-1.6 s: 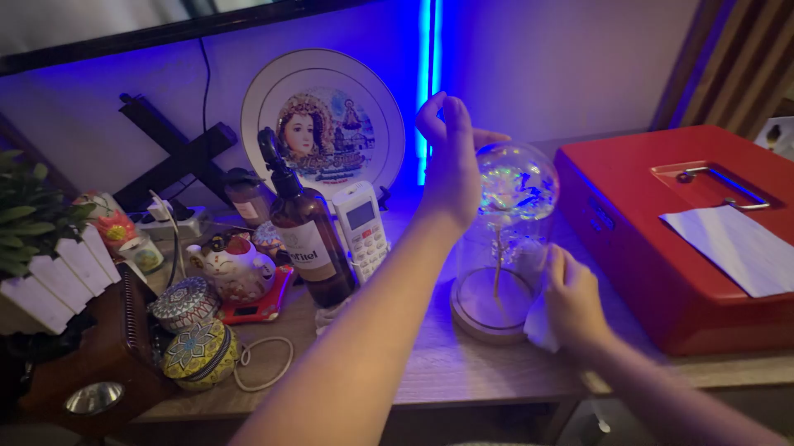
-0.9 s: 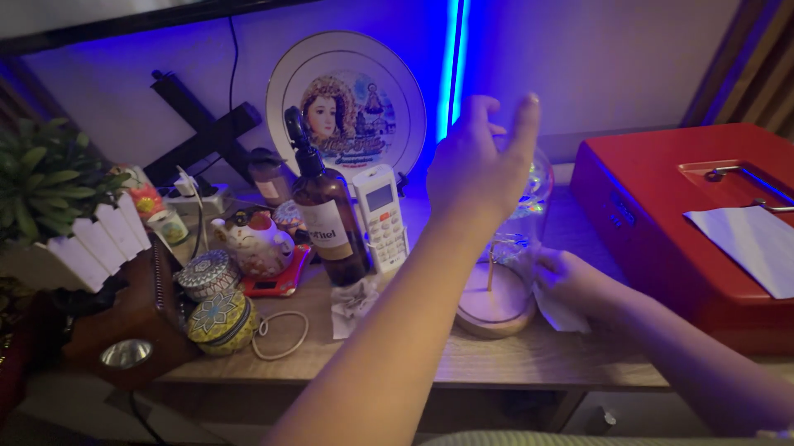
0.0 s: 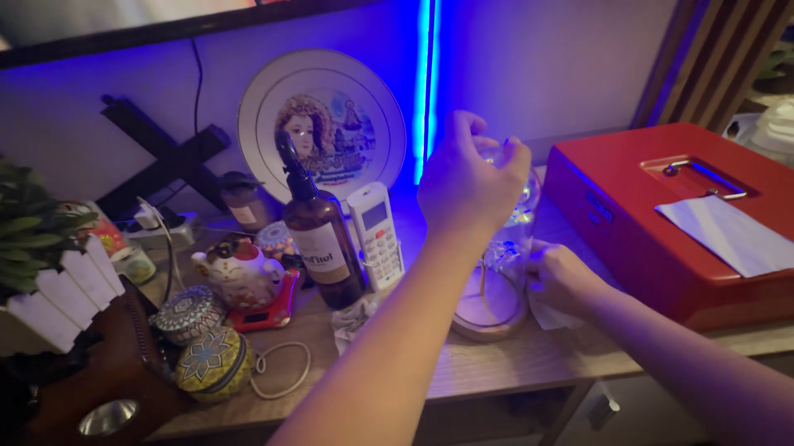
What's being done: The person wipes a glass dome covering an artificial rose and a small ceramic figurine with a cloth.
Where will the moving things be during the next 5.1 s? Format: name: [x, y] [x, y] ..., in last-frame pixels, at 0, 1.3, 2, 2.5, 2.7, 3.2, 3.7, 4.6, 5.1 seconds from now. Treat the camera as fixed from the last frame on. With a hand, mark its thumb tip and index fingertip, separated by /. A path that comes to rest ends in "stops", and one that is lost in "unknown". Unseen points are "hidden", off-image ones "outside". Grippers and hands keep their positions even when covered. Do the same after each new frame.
white wiping cloth: [547, 307] [540, 298] [558, 333] [553, 316] [557, 329] [548, 299] [522, 311] [563, 296] [538, 288]
left hand: [515, 142]/[478, 126] [513, 139]/[473, 122] [509, 142]/[469, 125] [510, 140]/[470, 122] [507, 141]/[465, 124] [511, 137]/[471, 119] [505, 140]/[471, 122] [557, 208]/[518, 122] [552, 203]/[511, 126]
right hand: [521, 280]/[508, 271] [505, 268]/[497, 250] [532, 297]/[523, 284] [523, 285]/[509, 272] [530, 295]/[521, 286] [508, 268]/[508, 263] [524, 329]/[518, 317] [525, 267]/[512, 255] [547, 308]/[538, 296]

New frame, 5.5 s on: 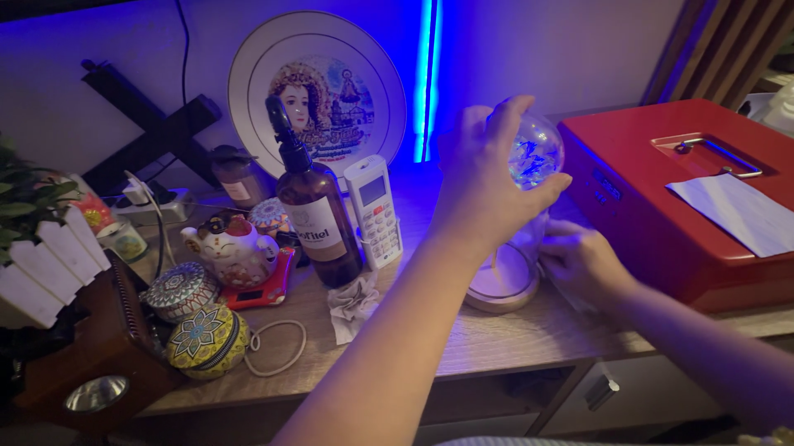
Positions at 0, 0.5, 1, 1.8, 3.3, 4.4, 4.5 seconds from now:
white wiping cloth: [564, 287] [546, 272] [542, 274] [572, 273] [555, 263] [556, 271] [556, 282]
left hand: [566, 181]/[526, 100] [564, 184]/[526, 103] [562, 182]/[519, 101] [547, 173]/[509, 96] [557, 170]/[514, 91] stops
right hand: [540, 259]/[526, 244] [555, 283]/[541, 269] [550, 289]/[537, 274] [561, 230]/[555, 214] [531, 240]/[535, 238] [532, 245]/[534, 243] [537, 253]/[540, 251]

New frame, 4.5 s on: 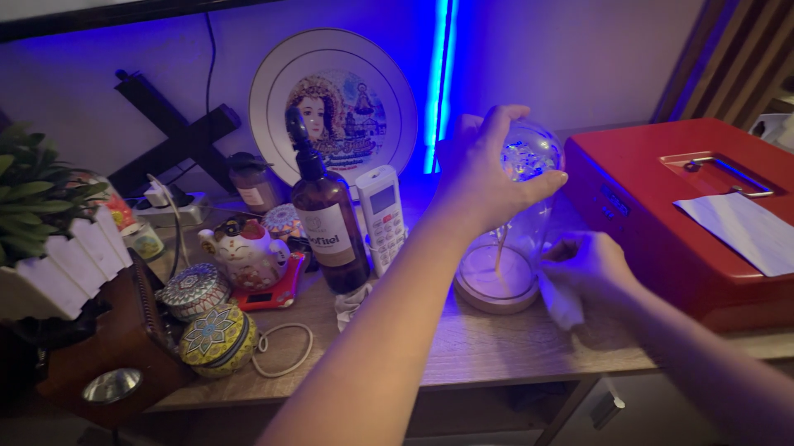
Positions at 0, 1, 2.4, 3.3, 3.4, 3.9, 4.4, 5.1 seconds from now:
glass dome with artificial rose on wooden base: [511, 219] [509, 218] [501, 216] [503, 214] [504, 213] [501, 217] [497, 208] [505, 212]
white wiping cloth: [558, 295] [541, 320] [541, 284] [543, 290] [546, 274] [530, 315] [565, 259] [540, 287]
left hand: [561, 182]/[520, 108] [557, 180]/[511, 109] [544, 180]/[511, 105] [546, 178]/[512, 103] [546, 179]/[512, 102] [548, 175]/[504, 104] [567, 156]/[472, 100] [557, 168]/[494, 97]
right hand: [540, 265]/[543, 263] [537, 289]/[545, 284] [529, 256]/[537, 250] [528, 258]/[535, 257] [520, 247]/[536, 249] [528, 291]/[534, 291] [585, 240]/[586, 231] [528, 258]/[539, 256]

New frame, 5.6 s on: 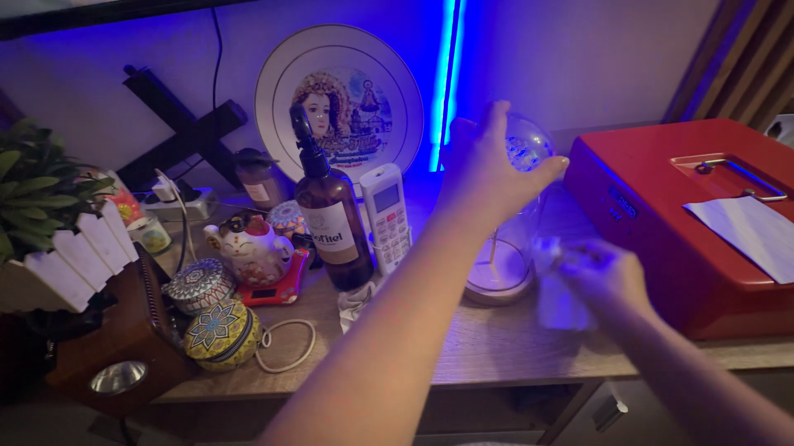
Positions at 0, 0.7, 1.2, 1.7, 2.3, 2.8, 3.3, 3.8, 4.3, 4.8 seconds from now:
white wiping cloth: [558, 290] [528, 283] [549, 254] [538, 267] [539, 267] [547, 249] [542, 254] [537, 245] [539, 249] [545, 243]
left hand: [568, 166]/[504, 99] [565, 164]/[499, 99] [570, 161]/[501, 99] [566, 163]/[495, 96] [558, 165]/[489, 94] [560, 167]/[492, 98] [563, 169]/[493, 98] [554, 165]/[492, 104] [550, 166]/[494, 106] [543, 198]/[500, 105]
right hand: [556, 262]/[560, 251] [529, 304]/[516, 294] [543, 260]/[543, 245] [532, 290]/[528, 279] [533, 288]/[530, 278] [540, 254]/[534, 244] [543, 273]/[540, 262] [534, 259]/[531, 251] [541, 266]/[534, 257] [538, 257]/[529, 247]

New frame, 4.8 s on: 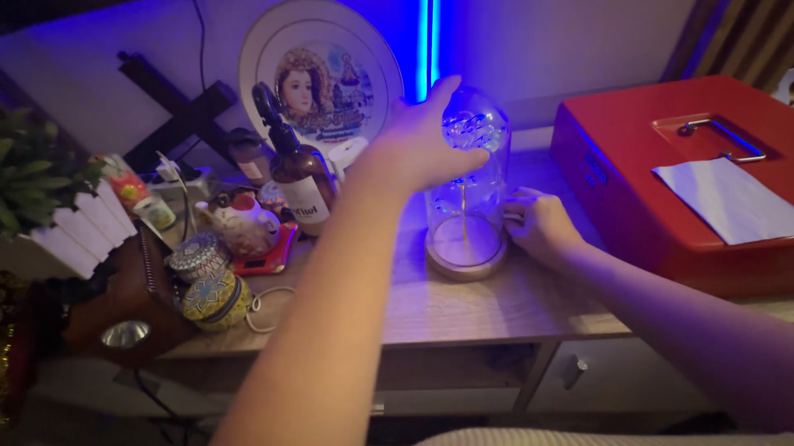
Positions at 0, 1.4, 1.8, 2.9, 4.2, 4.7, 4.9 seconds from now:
white wiping cloth: [512, 208] [510, 238] [514, 207] [511, 197] [509, 222] [452, 252] [458, 257]
left hand: [489, 162]/[453, 69] [502, 158]/[469, 73] [499, 155]/[466, 67] [495, 157]/[465, 65] [492, 155]/[453, 66] stops
right hand: [506, 222]/[498, 212] [508, 263]/[501, 253] [509, 216]/[503, 208] [499, 210]/[491, 196] [509, 243]/[499, 232] [457, 275]/[445, 259] [465, 276]/[454, 264]

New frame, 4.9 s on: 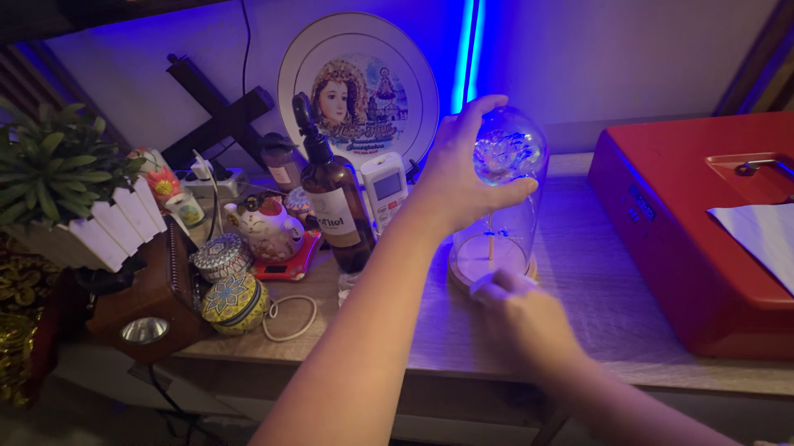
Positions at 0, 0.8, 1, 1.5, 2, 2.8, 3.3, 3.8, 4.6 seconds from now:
glass dome with artificial rose on wooden base: [500, 204] [497, 202] [499, 202] [496, 200] [494, 150] [542, 137] [511, 125] [501, 132] [508, 193]
white wiping cloth: [484, 286] [543, 235] [539, 245] [565, 308] [576, 251] [598, 256] [561, 255] [543, 281] [620, 149]
left hand: [530, 190]/[498, 95] [530, 187]/[498, 95] [535, 186]/[502, 94] [520, 198]/[431, 94] [538, 173]/[435, 103] [606, 160]/[484, 94] [569, 148]/[438, 85] [549, 162]/[438, 92] [526, 198]/[423, 141]
right hand: [489, 307]/[479, 293] [540, 213]/[534, 198] [511, 210]/[492, 212] [561, 281]/[555, 270] [612, 228]/[581, 216] [660, 210]/[566, 197] [672, 213]/[564, 196] [580, 240]/[541, 243] [627, 124]/[627, 104]

